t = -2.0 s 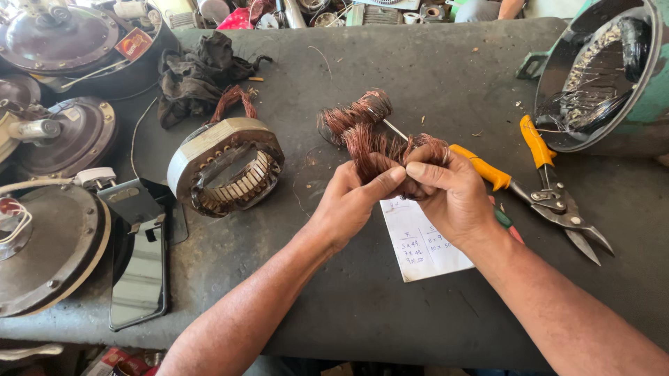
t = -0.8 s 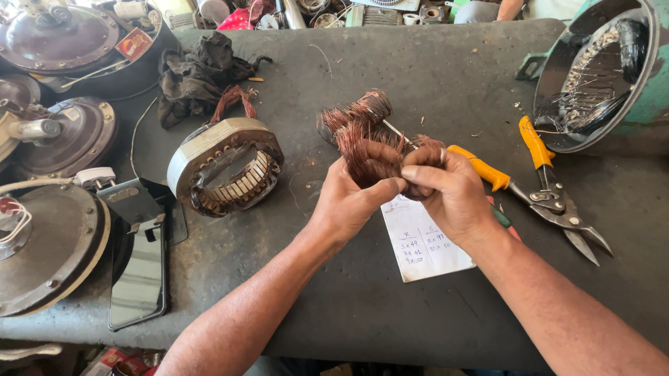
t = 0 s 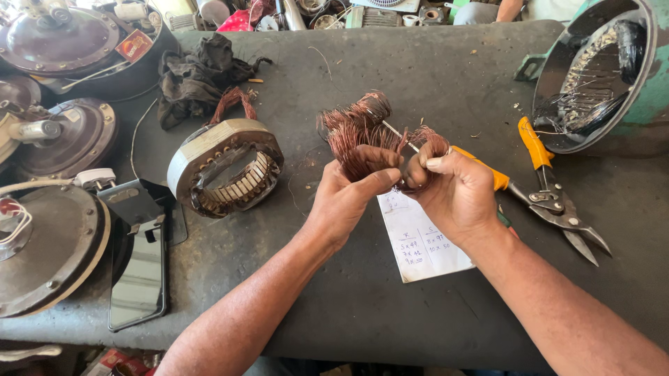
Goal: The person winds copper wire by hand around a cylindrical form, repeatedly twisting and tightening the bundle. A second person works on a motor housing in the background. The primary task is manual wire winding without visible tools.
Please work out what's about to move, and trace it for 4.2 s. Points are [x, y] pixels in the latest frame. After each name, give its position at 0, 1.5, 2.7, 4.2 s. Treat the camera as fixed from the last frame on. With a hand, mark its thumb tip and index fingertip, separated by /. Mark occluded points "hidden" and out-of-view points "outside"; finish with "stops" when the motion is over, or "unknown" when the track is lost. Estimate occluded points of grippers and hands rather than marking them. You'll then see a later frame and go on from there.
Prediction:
copper wire bundle: [385, 159] [386, 161] [384, 162] [397, 165]
left hand: [393, 175]/[397, 165] [407, 188]/[379, 180] [406, 192]/[381, 179] [414, 208]/[398, 152]
right hand: [437, 160]/[430, 165] [420, 164]/[422, 171] [422, 166]/[422, 174] [415, 159]/[423, 169]

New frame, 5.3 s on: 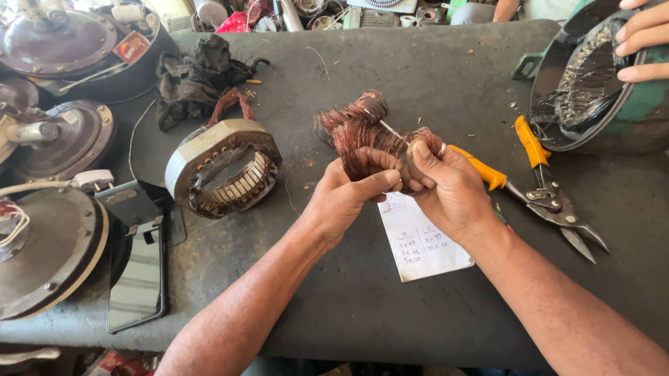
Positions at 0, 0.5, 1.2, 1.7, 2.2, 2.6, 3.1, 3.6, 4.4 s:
right hand: [421, 142]/[425, 160] [419, 154]/[409, 157] [413, 153]/[419, 169] [435, 148]/[432, 162] [415, 161]/[419, 167] [412, 167]/[406, 162] [418, 166]/[406, 157] [436, 144]/[427, 157] [413, 160]/[416, 167]

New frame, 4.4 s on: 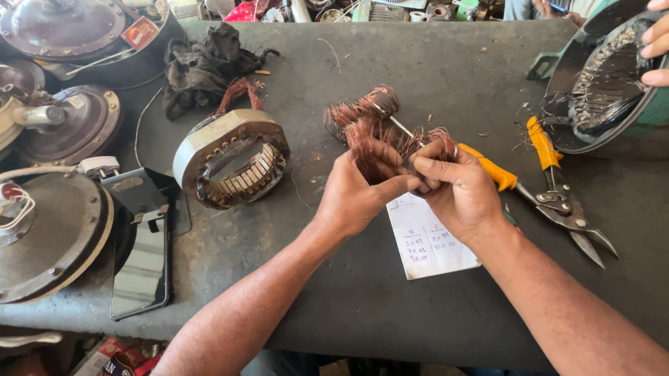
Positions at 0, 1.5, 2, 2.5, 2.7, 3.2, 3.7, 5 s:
left hand: [415, 181]/[396, 164] [415, 182]/[400, 170] [414, 179]/[397, 169] [414, 182]/[397, 173] [415, 183]/[397, 172] [415, 186]/[397, 175] [415, 188]/[398, 178] [400, 168]/[397, 162]
right hand: [425, 157]/[427, 164] [419, 172]/[424, 163] [422, 161]/[426, 160] [440, 163]/[429, 157] [436, 160]/[424, 152] [430, 159]/[419, 152] [424, 165]/[426, 171] [441, 146]/[433, 150]

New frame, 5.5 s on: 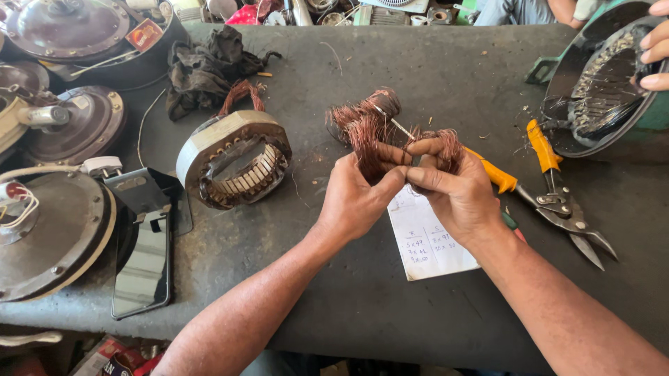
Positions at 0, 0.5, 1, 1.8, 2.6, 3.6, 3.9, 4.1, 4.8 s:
left hand: [403, 169]/[403, 162] [406, 173]/[397, 166] [403, 164]/[405, 168] [382, 160]/[388, 166] [396, 164]/[396, 158] [412, 179]/[395, 153] [413, 181]/[395, 153] [413, 181]/[397, 146] [411, 185]/[400, 151]
right hand: [418, 172]/[419, 152] [419, 169]/[415, 160] [442, 150]/[437, 158] [428, 161]/[430, 166] [435, 160]/[433, 167] [418, 171]/[414, 155] [413, 169]/[410, 161] [412, 177]/[407, 164] [410, 177]/[408, 171]

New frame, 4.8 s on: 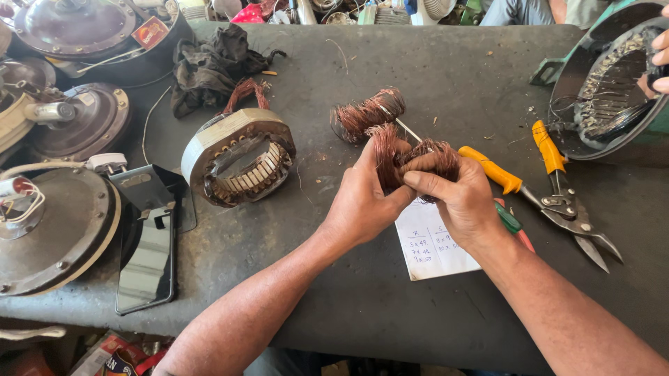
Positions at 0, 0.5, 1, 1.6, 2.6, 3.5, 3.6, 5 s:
copper wire bundle: [410, 161] [410, 161] [410, 157] [414, 162] [424, 151] stops
left hand: [416, 185]/[405, 150] [423, 186]/[406, 148] [420, 189]/[401, 147] [430, 196]/[416, 148] [420, 183]/[421, 166] [418, 185]/[423, 169] [418, 186]/[422, 170] [418, 189]/[419, 178]
right hand: [414, 177]/[412, 170] [417, 172]/[416, 174] [434, 164]/[426, 167] [418, 171]/[415, 169] [427, 164]/[425, 163] [425, 170]/[421, 165] [423, 168]/[421, 164] [443, 152]/[438, 160]

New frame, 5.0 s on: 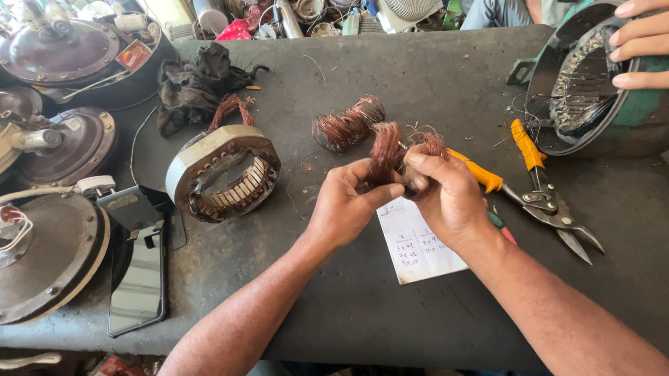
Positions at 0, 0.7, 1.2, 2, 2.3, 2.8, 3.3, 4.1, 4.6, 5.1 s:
left hand: [399, 191]/[399, 180] [397, 182]/[392, 171] [398, 188]/[396, 169] [389, 179]/[381, 169] [384, 174]/[375, 158] [390, 189]/[389, 170] [385, 172]/[385, 149] [397, 182]/[386, 162] [393, 184]/[384, 162] [400, 192]/[394, 167]
right hand: [419, 154]/[416, 162] [430, 152]/[421, 157] [405, 173]/[398, 161] [420, 167]/[419, 163] [417, 156]/[408, 157] [400, 172]/[398, 170] [417, 156]/[412, 155] [404, 172]/[399, 168] [427, 168]/[419, 175] [397, 176]/[396, 174]

